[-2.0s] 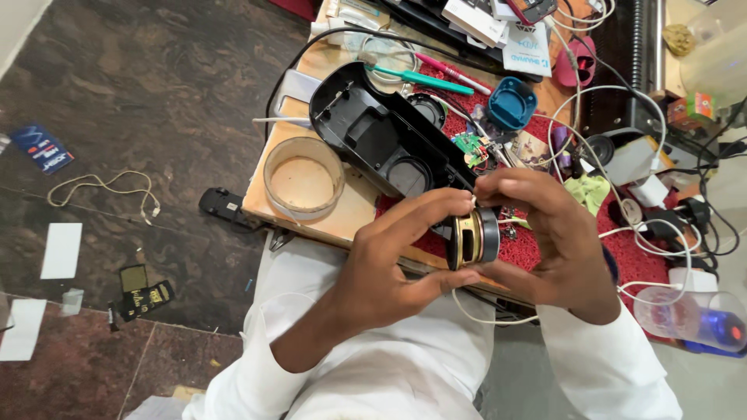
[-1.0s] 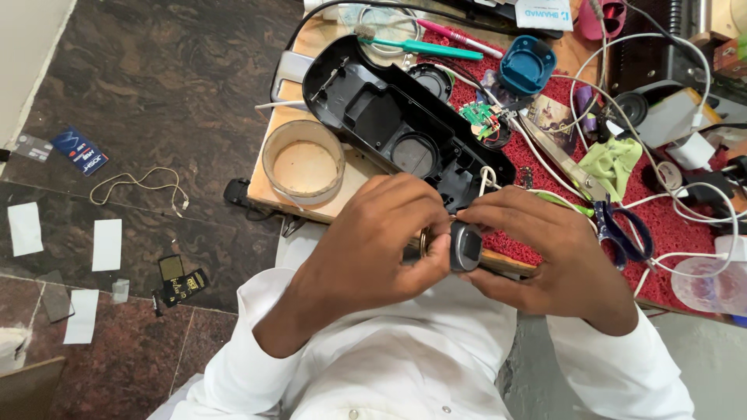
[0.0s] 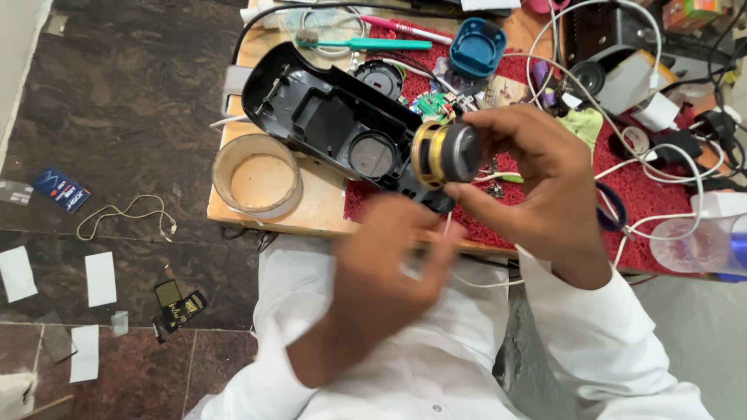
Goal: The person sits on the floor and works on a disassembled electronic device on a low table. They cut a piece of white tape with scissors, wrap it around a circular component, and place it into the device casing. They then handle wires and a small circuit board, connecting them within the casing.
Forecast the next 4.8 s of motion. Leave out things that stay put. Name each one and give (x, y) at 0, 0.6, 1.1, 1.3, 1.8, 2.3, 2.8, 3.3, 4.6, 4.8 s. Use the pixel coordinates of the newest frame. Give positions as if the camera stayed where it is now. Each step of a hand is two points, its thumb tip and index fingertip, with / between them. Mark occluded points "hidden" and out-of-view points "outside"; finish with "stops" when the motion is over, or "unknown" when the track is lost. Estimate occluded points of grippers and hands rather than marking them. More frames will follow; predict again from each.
round speaker driver with gold rim: (446, 154) (389, 163) (394, 164) (393, 164) (386, 161) (384, 124) (368, 141) (366, 148) (367, 135) (367, 135)
left hand: (451, 240)/(428, 231) (377, 174)/(365, 134) (375, 172)/(372, 139) (374, 171)/(375, 142) (368, 165)/(359, 129) (373, 120)/(364, 93) (337, 133)/(319, 98) (306, 201)/(292, 165) (457, 205)/(453, 162) (470, 172)/(468, 140)
right hand: (452, 189)/(466, 120) (415, 190)/(420, 158) (429, 181)/(433, 170) (427, 184)/(432, 163) (476, 170)/(485, 163) (450, 184)/(467, 99) (385, 159)/(354, 113) (384, 157)/(362, 140) (544, 184)/(542, 164) (532, 181)/(531, 152)

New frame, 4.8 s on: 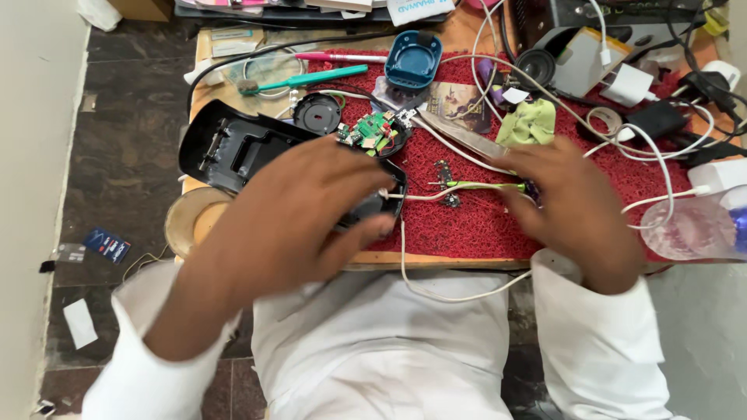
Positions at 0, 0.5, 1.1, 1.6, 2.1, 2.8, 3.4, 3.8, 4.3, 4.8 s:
long black plastic casing: (278, 154) (278, 154) (278, 154) (294, 176) (290, 168) (292, 159) (290, 165) stops
green circuit board on round black base: (378, 132) (378, 132) (378, 132) (378, 132) (378, 132) (378, 132) (411, 160) hidden hidden hidden
white cable with stripped end: (404, 266) (404, 266) (404, 266) (430, 249) (455, 253) (432, 257) (440, 246) stops
left hand: (388, 221)/(386, 185) (428, 204)/(430, 198) (432, 273)/(420, 236) (384, 274)/(395, 249) (373, 270)/(386, 244) (391, 246)/(390, 225) (403, 187)/(444, 139) (403, 190)/(417, 174) (417, 184)/(416, 183) (425, 187)/(426, 179)
right hand: (497, 194)/(489, 163) (469, 238)/(458, 218) (468, 271)/(482, 261) (426, 251)/(433, 246) (452, 243)/(454, 239) (431, 223)/(440, 213) (440, 205)/(439, 201) (448, 207)/(448, 190) (447, 206)/(448, 182) (449, 202)/(450, 182)

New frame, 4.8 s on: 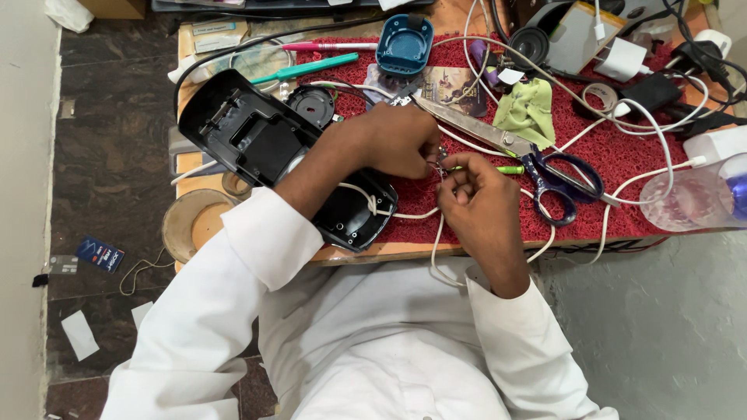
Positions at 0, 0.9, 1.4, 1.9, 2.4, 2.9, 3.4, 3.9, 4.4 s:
white cable with stripped end: (439, 233) (444, 230) (442, 231) (434, 238) (426, 240) (421, 245) (422, 249) (423, 255) (429, 221)
left hand: (421, 174)/(421, 166) (436, 159)/(435, 152) (437, 160)/(435, 152) (444, 159)/(440, 150) (446, 151)/(441, 149) (444, 145)/(432, 149) stops
right hand: (445, 188)/(446, 167) (444, 175)/(456, 162) (446, 174)/(457, 160) (442, 185)/(460, 154) (440, 181)/(451, 161) (429, 175)/(438, 163) (422, 169)/(435, 172) (425, 172)/(433, 159) (417, 184)/(418, 174)

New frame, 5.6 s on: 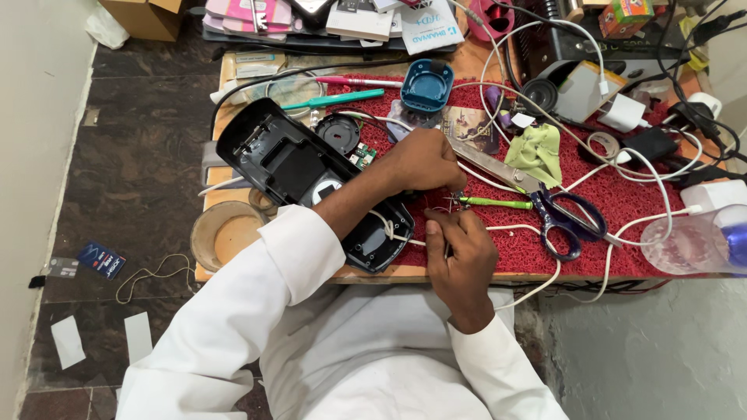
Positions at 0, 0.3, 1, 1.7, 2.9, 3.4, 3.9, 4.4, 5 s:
white cable with stripped end: (448, 250) (447, 248) (450, 250) (450, 250) (439, 265) stops
left hand: (457, 184)/(438, 186) (456, 185)/(437, 186) (458, 185)/(438, 186) (457, 187)/(441, 186) (456, 204)/(444, 181) (454, 204)/(443, 181) (452, 207)/(441, 185) (450, 202)/(442, 182) (450, 209)/(440, 190)
right hand: (431, 221)/(429, 211) (429, 221)/(428, 211) (431, 223)/(430, 213) (432, 223)/(431, 212) (493, 248)/(474, 222) (481, 240)/(468, 223) (460, 239)/(457, 230) (415, 255)/(427, 243) (420, 249)/(430, 243)

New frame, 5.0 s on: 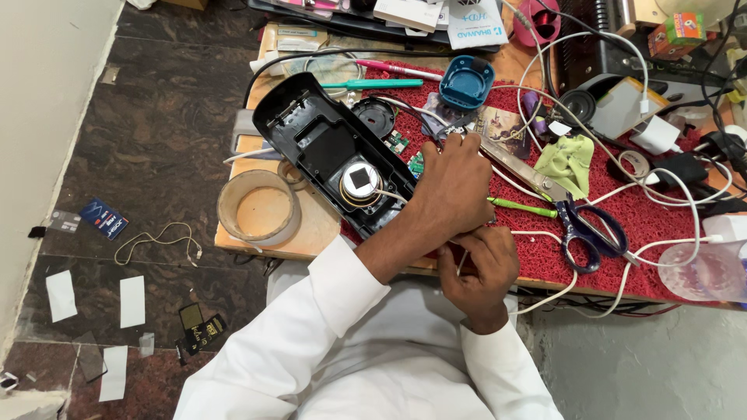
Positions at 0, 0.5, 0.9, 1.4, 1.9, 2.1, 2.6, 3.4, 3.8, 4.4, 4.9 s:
right hand: (443, 242)/(454, 237) (453, 244)/(461, 235) (444, 244)/(456, 233) (440, 249)/(452, 235) (478, 244)/(475, 235) (481, 243)/(478, 235) (468, 247)/(485, 227) (488, 245)/(500, 235) (487, 244)/(498, 233) stops

